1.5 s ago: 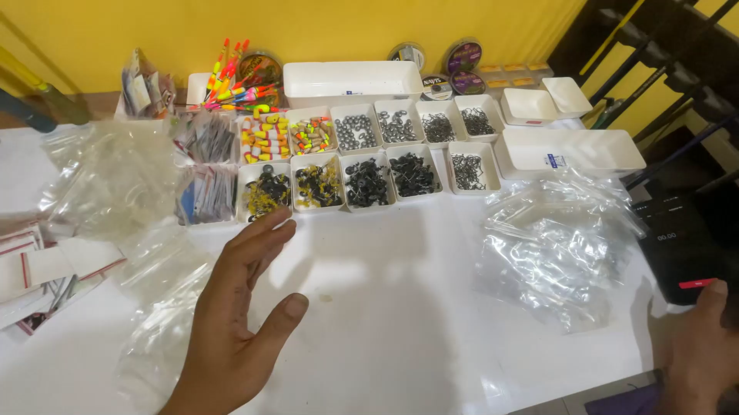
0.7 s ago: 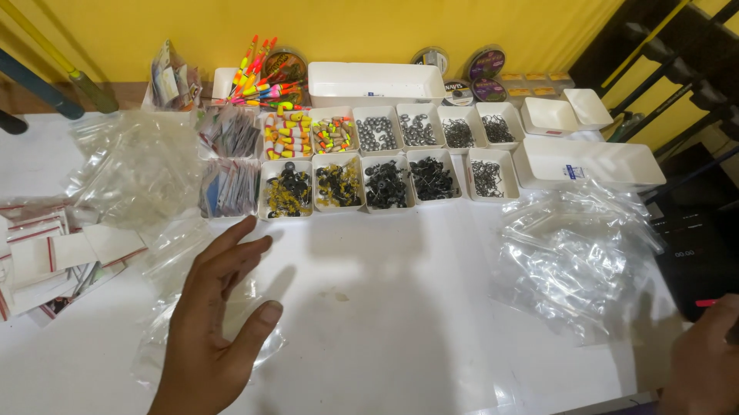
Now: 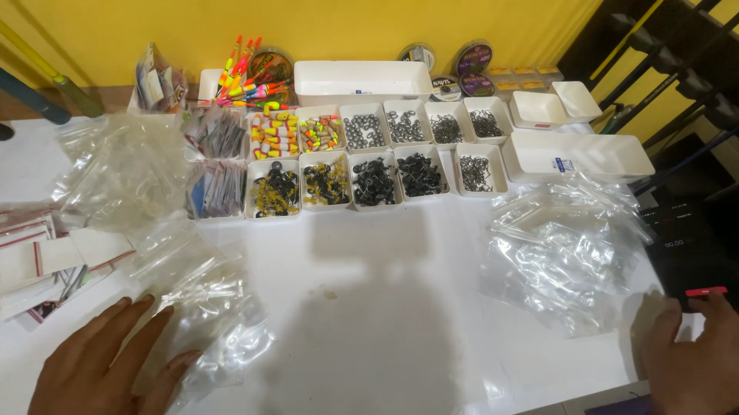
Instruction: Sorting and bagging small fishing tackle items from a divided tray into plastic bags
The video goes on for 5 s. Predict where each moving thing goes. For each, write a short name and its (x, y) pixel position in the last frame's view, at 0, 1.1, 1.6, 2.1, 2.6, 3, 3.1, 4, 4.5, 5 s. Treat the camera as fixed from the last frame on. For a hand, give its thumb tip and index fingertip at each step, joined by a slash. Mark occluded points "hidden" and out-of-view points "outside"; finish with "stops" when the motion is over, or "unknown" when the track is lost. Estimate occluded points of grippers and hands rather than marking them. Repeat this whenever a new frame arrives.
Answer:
small clear zip bag: hidden hidden hidden (295, 227) (335, 237) (332, 244) (330, 244) (352, 257) (332, 243) (325, 243)
left hand: (194, 350)/(166, 311) (208, 302)/(194, 271) (243, 267)/(250, 242) (314, 274)/(280, 184) (361, 245)/(334, 192) (354, 248)/(327, 198) (354, 258)/(323, 198) (353, 272)/(350, 218) (349, 251)/(325, 205) (340, 251)/(321, 195)
right hand: (677, 305)/(697, 300) (463, 296)/(465, 263) (298, 282)/(295, 234) (320, 225)/(321, 230) (348, 229)/(366, 244) (354, 225)/(359, 244) (356, 232)/(352, 237) (364, 259)/(362, 260) (366, 219)/(370, 211) (333, 258)/(314, 249)

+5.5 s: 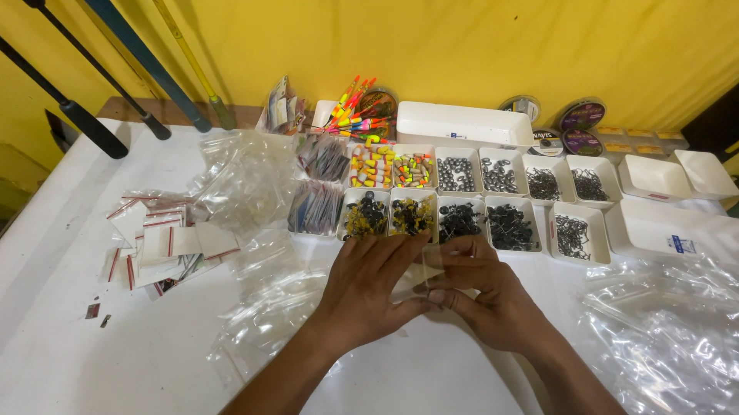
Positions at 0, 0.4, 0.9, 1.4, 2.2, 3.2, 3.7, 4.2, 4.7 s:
small clear zip bag: (420, 274) (418, 275) (423, 263) (411, 272) (405, 268) (396, 257) (392, 247) (388, 247) (394, 239)
left hand: (431, 292)/(426, 238) (421, 297)/(424, 233) (448, 311)/(423, 224) (427, 283)/(410, 236) (425, 278)/(403, 233) (421, 268)/(394, 226) (418, 261)/(387, 220) (413, 258)/(379, 216) (422, 256)/(386, 211)
right hand: (432, 294)/(418, 289) (436, 286)/(422, 277) (447, 279)/(431, 273) (421, 289)/(416, 282) (433, 261)/(432, 255) (397, 177)/(399, 170) (464, 140)/(468, 133) (377, 165)/(363, 162) (428, 164)/(422, 143)

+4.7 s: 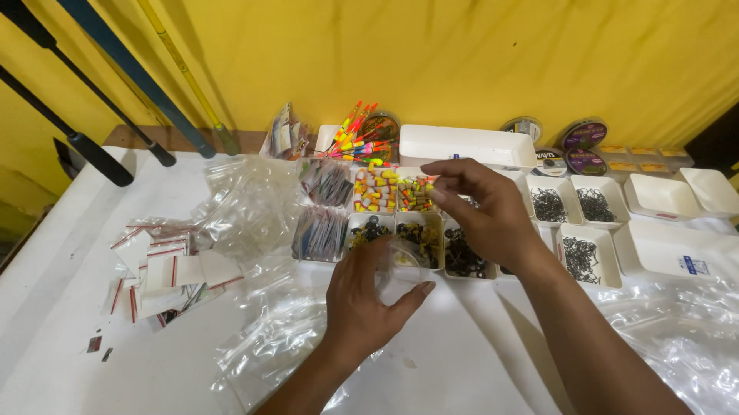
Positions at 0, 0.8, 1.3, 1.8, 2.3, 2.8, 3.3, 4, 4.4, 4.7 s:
small clear zip bag: (401, 267) (399, 273) (411, 279) (440, 261) (453, 289) (460, 296) (453, 288) (448, 287) (448, 289) (440, 283)
small yellow and white fishing float: (430, 187) (411, 256) (416, 271) (422, 288) (429, 310) hidden hidden hidden hidden hidden
left hand: (429, 284)/(392, 239) (424, 287)/(390, 243) (439, 298)/(405, 245) (477, 286)/(425, 225) (482, 310)/(445, 253) (490, 310)/(451, 260) (483, 304)/(447, 252) (477, 299)/(444, 253) (476, 300)/(441, 253) (472, 299)/(435, 252)
right hand: (434, 192)/(426, 171) (423, 260)/(410, 247) (567, 190)/(564, 186) (517, 193)/(517, 189) (504, 195)/(504, 190) (505, 199)/(507, 194) (502, 200)/(507, 192) (501, 191)/(500, 191) (461, 266)/(464, 274) (450, 270)/(456, 279)

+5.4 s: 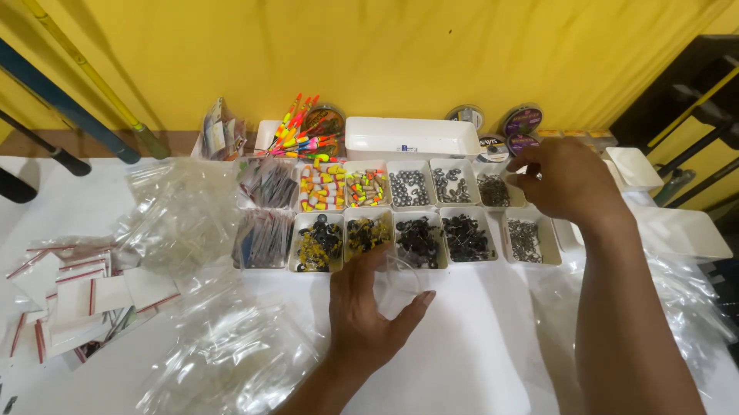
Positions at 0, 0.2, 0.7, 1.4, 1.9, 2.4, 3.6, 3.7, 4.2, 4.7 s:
small clear zip bag: (398, 286) (398, 283) (399, 280) (400, 281) (399, 282) (393, 278) (377, 288) (381, 282) (395, 290) (420, 203)
small yellow and white fishing float: hidden hidden hidden hidden hidden hidden (368, 307) (366, 299) (395, 314) (410, 225)
small metal sinker: hidden hidden hidden hidden hidden hidden hidden (376, 299) (387, 312) (423, 227)
small dark fishing hook: hidden hidden hidden (509, 179) (509, 170) (435, 214) hidden hidden hidden hidden
left hand: (427, 294)/(391, 249) (428, 295)/(390, 250) (426, 292)/(389, 245) (427, 292)/(390, 248) (428, 293)/(390, 250) (426, 290)/(385, 248) (418, 288)/(369, 253) (428, 300)/(368, 255) (382, 269)/(383, 263) (395, 282)/(378, 262)
right hand: (514, 178)/(510, 173) (516, 187)/(504, 180) (501, 187)/(501, 182) (517, 176)/(514, 180) (514, 168)/(513, 175) (442, 207)/(451, 211) (401, 301)/(409, 283) (419, 273)/(415, 271) (416, 278)/(410, 229) (456, 187)/(451, 187)

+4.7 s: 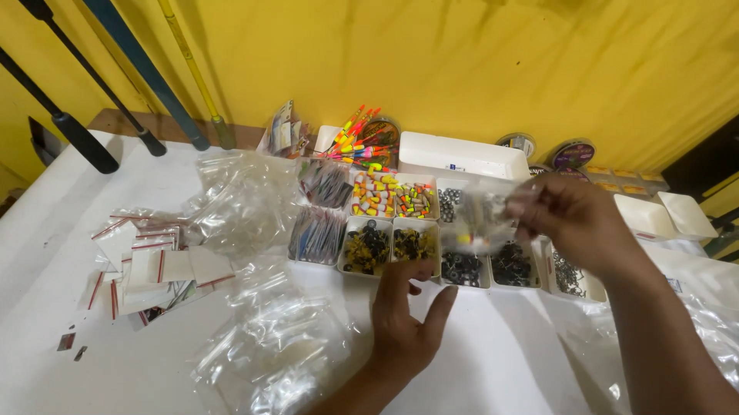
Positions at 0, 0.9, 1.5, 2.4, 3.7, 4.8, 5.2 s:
small clear zip bag: (479, 219) (430, 137) (436, 132) stops
small clear zip bag: hidden hidden hidden hidden (440, 299) (450, 318) (455, 319)
small yellow and white fishing float: (465, 239) (424, 155) (426, 151) (431, 154) stops
small metal sinker: (478, 242) (425, 151) (427, 148) stops
left hand: (448, 290)/(432, 270) (482, 314)/(470, 300) (485, 315)/(474, 301) (418, 281)/(412, 279) (431, 296)/(431, 291) (466, 331)/(458, 276) (455, 333)/(454, 276)
right hand: (512, 208)/(506, 208) (443, 128)/(454, 119) (447, 133)/(475, 113) (353, 395)/(338, 341) (466, 300)/(467, 268) (466, 314)/(464, 323) (456, 334)/(475, 308)

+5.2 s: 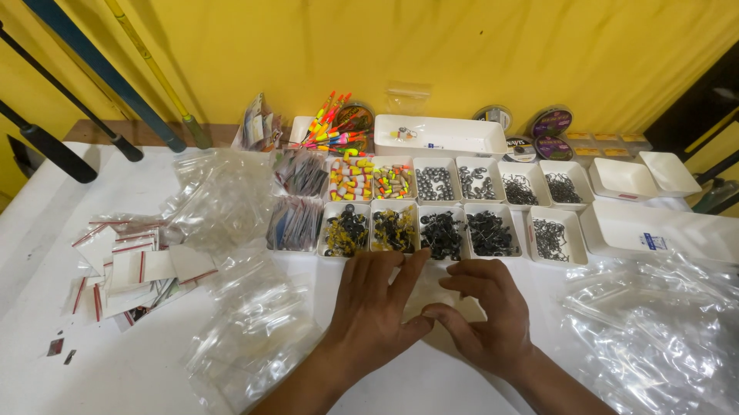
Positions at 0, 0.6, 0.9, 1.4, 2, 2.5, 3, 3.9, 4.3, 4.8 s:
small clear zip bag: (430, 294) (428, 288) (425, 292) (414, 295) (410, 291) (411, 290) (407, 282) (403, 281) (401, 280) (393, 275)
small metal sinker: hidden hidden hidden hidden hidden hidden hidden hidden (462, 180) (403, 249)
left hand: (432, 308)/(425, 252) (439, 302)/(422, 248) (437, 315)/(424, 253) (428, 312)/(424, 263) (427, 303)/(417, 260) (431, 301)/(410, 257) (428, 293)/(401, 255) (426, 293)/(400, 252) (424, 290)/(400, 249) (420, 283)/(390, 247)
right hand: (431, 309)/(448, 281) (424, 312)/(430, 298) (425, 314)/(432, 299) (431, 313)/(418, 297) (433, 317)/(411, 313) (443, 304)/(436, 280) (493, 195)/(492, 189) (480, 188)/(480, 184) (463, 176)/(466, 177) (419, 251)/(409, 246)

